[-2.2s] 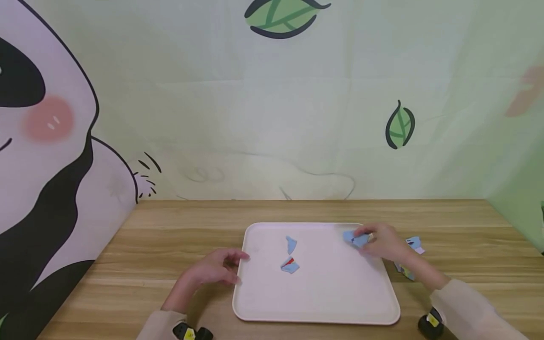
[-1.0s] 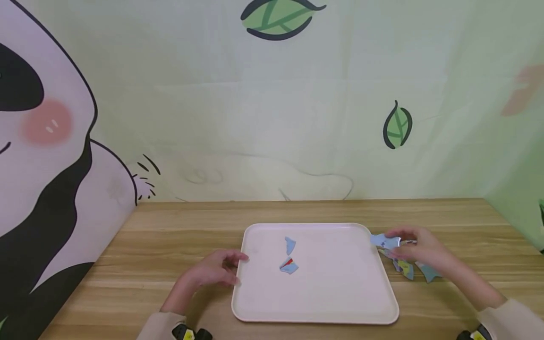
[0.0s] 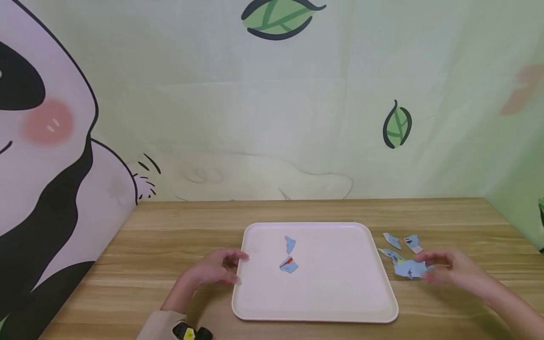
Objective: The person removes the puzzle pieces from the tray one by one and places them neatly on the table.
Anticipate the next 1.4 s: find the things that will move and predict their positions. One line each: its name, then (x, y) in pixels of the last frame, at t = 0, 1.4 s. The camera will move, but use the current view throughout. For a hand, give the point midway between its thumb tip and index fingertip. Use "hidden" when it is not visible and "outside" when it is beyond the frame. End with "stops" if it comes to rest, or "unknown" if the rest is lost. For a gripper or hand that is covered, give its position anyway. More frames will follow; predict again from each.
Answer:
large blue puzzle piece with a dark mark: (411, 269) (417, 295)
right hand: (403, 259) (412, 282)

